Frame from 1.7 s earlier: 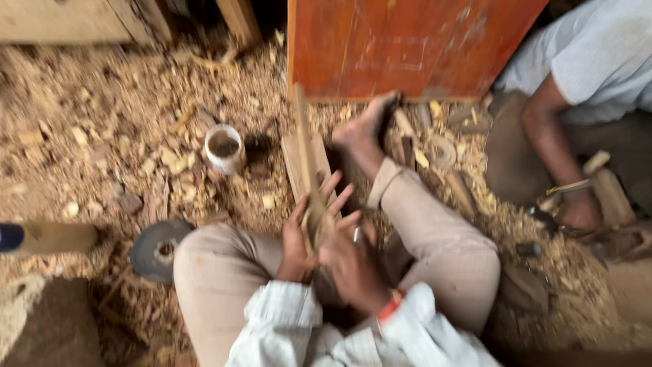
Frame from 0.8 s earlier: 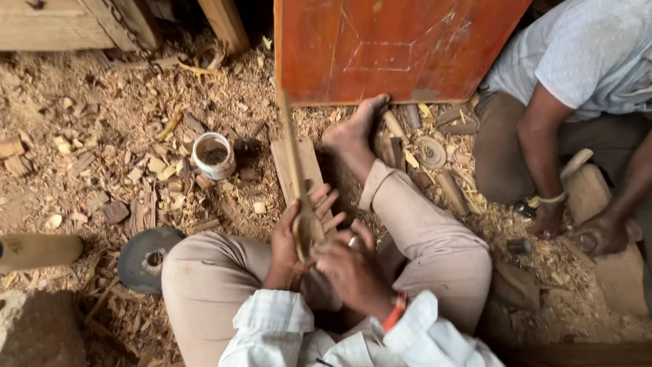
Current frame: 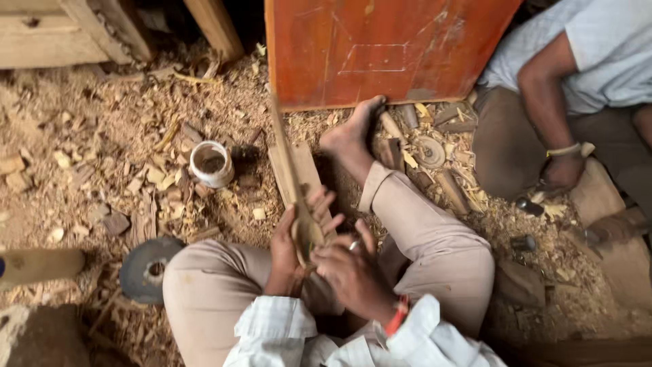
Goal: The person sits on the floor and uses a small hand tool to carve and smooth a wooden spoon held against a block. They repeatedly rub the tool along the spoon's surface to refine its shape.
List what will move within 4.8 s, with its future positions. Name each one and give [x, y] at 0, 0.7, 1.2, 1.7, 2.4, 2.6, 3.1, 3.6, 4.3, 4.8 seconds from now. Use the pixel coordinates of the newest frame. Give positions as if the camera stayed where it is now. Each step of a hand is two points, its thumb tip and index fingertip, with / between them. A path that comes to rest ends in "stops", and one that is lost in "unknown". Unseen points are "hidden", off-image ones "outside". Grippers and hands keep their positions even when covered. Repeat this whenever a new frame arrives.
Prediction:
long-handled wooden spoon: [294, 190] [294, 171] [307, 178] [291, 174] [285, 190] [285, 213] outside [352, 279] [297, 202] [292, 187]
small piece of sandpaper: [314, 253] [307, 220] [329, 213] [353, 205] [366, 242] [385, 255] [447, 305] [393, 283] [332, 243] hidden
left hand: [294, 195]/[311, 174] [288, 196]/[313, 175] [297, 197]/[320, 178] [285, 189]/[309, 168] [279, 209]/[308, 180] [281, 235]/[307, 194] outside/[404, 318] [344, 286]/[380, 256] [291, 211]/[310, 198] [291, 208]/[314, 201]
right hand: [319, 256]/[313, 250] [321, 249]/[315, 241] [318, 230]/[310, 218] [365, 214]/[351, 202] [385, 247]/[371, 239] [408, 259]/[386, 247] [485, 300]/[472, 276] [414, 270]/[411, 243] [325, 251]/[324, 234] [313, 241]/[304, 230]

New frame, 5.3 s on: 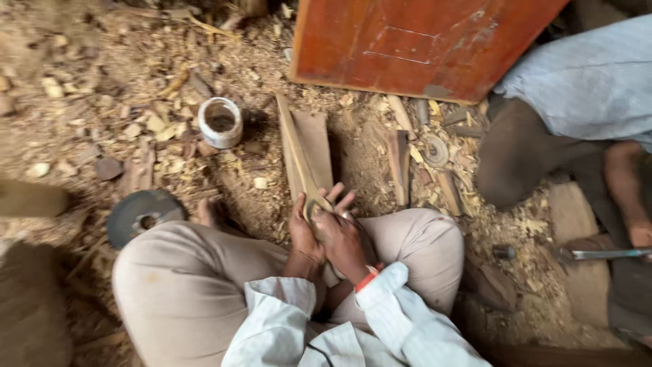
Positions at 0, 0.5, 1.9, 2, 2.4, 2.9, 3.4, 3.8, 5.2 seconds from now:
long-handled wooden spoon: [303, 168] [299, 188] [301, 215] [301, 218] [300, 215] [295, 218] [298, 215] [307, 213] [323, 205]
left hand: [301, 197]/[326, 193] [297, 206]/[322, 198] [300, 230]/[321, 227] [299, 230]/[323, 226] [299, 231]/[323, 225] [297, 234]/[321, 226] [296, 230]/[321, 221] [308, 233]/[333, 226] [317, 212]/[345, 218]
right hand: [328, 232]/[322, 217] [319, 232]/[314, 229] [320, 263]/[320, 261] [319, 271]/[318, 268] [322, 265]/[321, 268] [321, 257]/[318, 250] [321, 259]/[318, 258] [331, 266]/[330, 268] [346, 253]/[341, 242]

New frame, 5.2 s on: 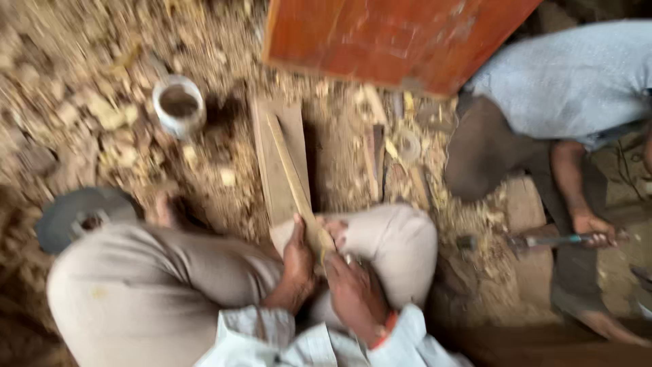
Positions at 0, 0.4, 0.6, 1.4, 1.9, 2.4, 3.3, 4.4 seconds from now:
long-handled wooden spoon: [301, 199] [300, 188] [299, 193] [296, 197] [286, 214] [319, 221] [298, 209] [306, 222]
small piece of sandpaper: hidden hidden hidden hidden [377, 213] [382, 170] hidden hidden
left hand: [294, 207]/[324, 212] [293, 209]/[323, 213] [292, 208]/[323, 211] [289, 213]/[318, 206] [317, 211]/[314, 193] [329, 211]/[307, 199] [303, 211]/[305, 218] [304, 209]/[304, 200]
right hand: [328, 251]/[322, 239] [329, 254]/[319, 243] [324, 253]/[316, 245] [349, 223]/[340, 213] [389, 216]/[374, 199] [396, 172]/[380, 165] [301, 170]/[293, 161] [296, 182]/[288, 181]

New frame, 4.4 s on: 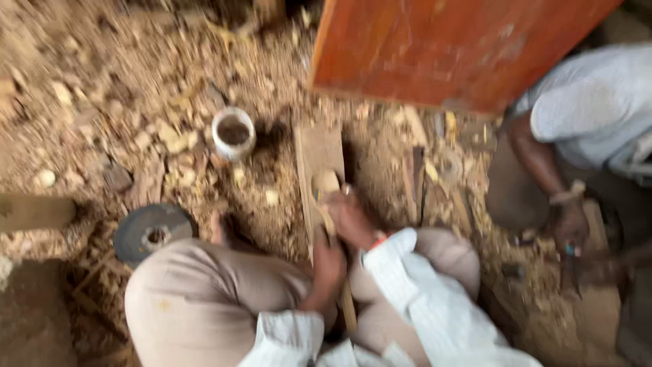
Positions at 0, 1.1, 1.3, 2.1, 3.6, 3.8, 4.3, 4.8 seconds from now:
small piece of sandpaper: hidden hidden [306, 182] [323, 173] [336, 183] [334, 200] [328, 189] hidden
right hand: [324, 201]/[317, 200] [317, 207]/[314, 203] [318, 199]/[312, 192] [337, 194]/[329, 185] [335, 200]/[331, 186] [330, 208]/[330, 196] [336, 208]/[330, 196] [336, 204]/[329, 199]

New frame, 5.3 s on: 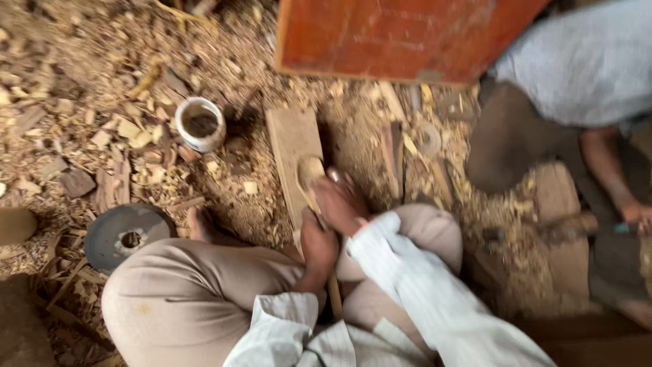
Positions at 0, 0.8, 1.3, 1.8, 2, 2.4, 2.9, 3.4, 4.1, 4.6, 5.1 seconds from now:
long-handled wooden spoon: [322, 228] [315, 238] [313, 240] [314, 233] [312, 232] [313, 233] [310, 237] [313, 235] [292, 232] [314, 234] [309, 230]
left hand: [324, 222]/[320, 217] [314, 223]/[312, 226] [315, 229]/[310, 226] [318, 218]/[312, 221] [313, 218]/[310, 222] [312, 216]/[310, 222] [312, 221]/[308, 225] [319, 217]/[310, 219] [311, 210]/[291, 207] [314, 216]/[307, 218] [317, 220]/[307, 220]
right hand: [308, 200]/[305, 188] [305, 194]/[298, 185] [298, 198]/[292, 190] [305, 195]/[293, 187] [309, 187]/[301, 180] [309, 183]/[301, 175] [309, 190]/[300, 180] [293, 191]/[287, 184] [291, 186]/[287, 180] [291, 197]/[288, 180] [303, 200]/[293, 189]

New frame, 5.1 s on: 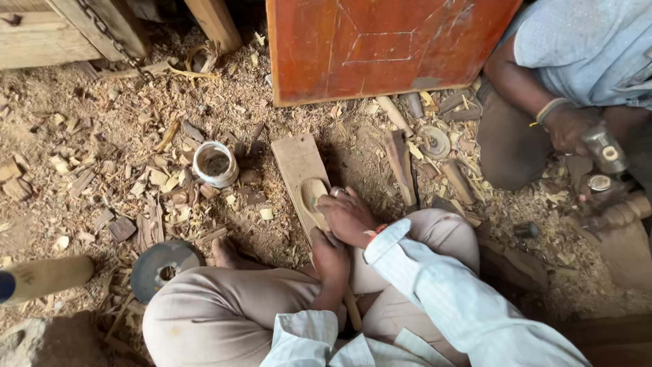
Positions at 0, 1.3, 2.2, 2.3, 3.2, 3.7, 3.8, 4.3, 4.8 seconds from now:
small piece of sandpaper: [319, 205] [357, 182] [368, 185] [358, 189] [334, 200] [328, 200] [323, 193] [329, 214] [319, 198]
left hand: [338, 236]/[329, 236] [321, 230]/[328, 237] [322, 228]/[324, 232] [322, 229]/[325, 235] [330, 228]/[327, 236] stops
right hand: [323, 218]/[313, 208] [364, 185]/[353, 180] [378, 181]/[370, 179] [370, 184]/[358, 182] [333, 200]/[334, 201] [328, 197]/[337, 195] [326, 192]/[338, 193] [319, 205]/[333, 205] [318, 200]/[332, 200]

